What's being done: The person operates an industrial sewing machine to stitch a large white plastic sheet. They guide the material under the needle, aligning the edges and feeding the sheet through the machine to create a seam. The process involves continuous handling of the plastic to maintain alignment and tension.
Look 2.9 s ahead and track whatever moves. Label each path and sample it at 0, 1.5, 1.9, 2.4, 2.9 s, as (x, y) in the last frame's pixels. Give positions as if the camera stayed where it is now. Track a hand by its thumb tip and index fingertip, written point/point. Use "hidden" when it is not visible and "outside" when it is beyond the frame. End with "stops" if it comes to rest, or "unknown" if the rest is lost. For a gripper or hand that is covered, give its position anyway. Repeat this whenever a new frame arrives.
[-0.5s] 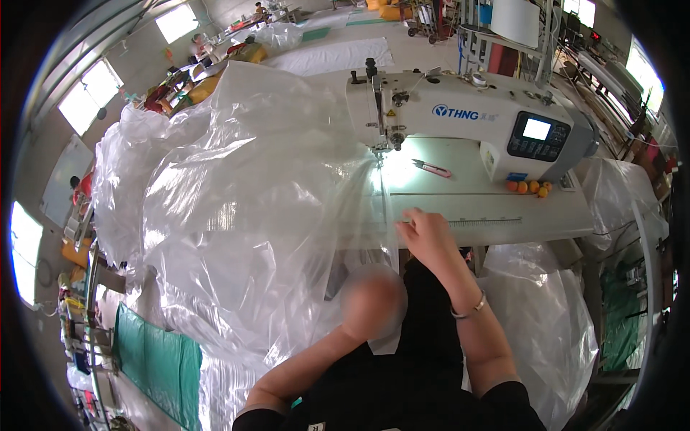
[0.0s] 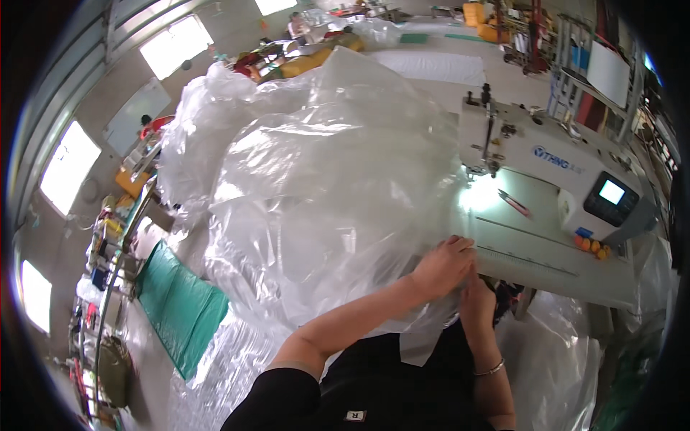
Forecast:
large translucent white plastic sheet: (334, 194) (344, 178) stops
left hand: (459, 265)/(462, 261) (456, 216)/(459, 205) (457, 218)/(460, 205) (455, 229)/(459, 214) (449, 208)/(451, 198)
right hand: (464, 286)/(473, 258) (467, 222)/(465, 221) (486, 172)/(482, 183) (485, 172)/(482, 181) (505, 207)/(509, 205)

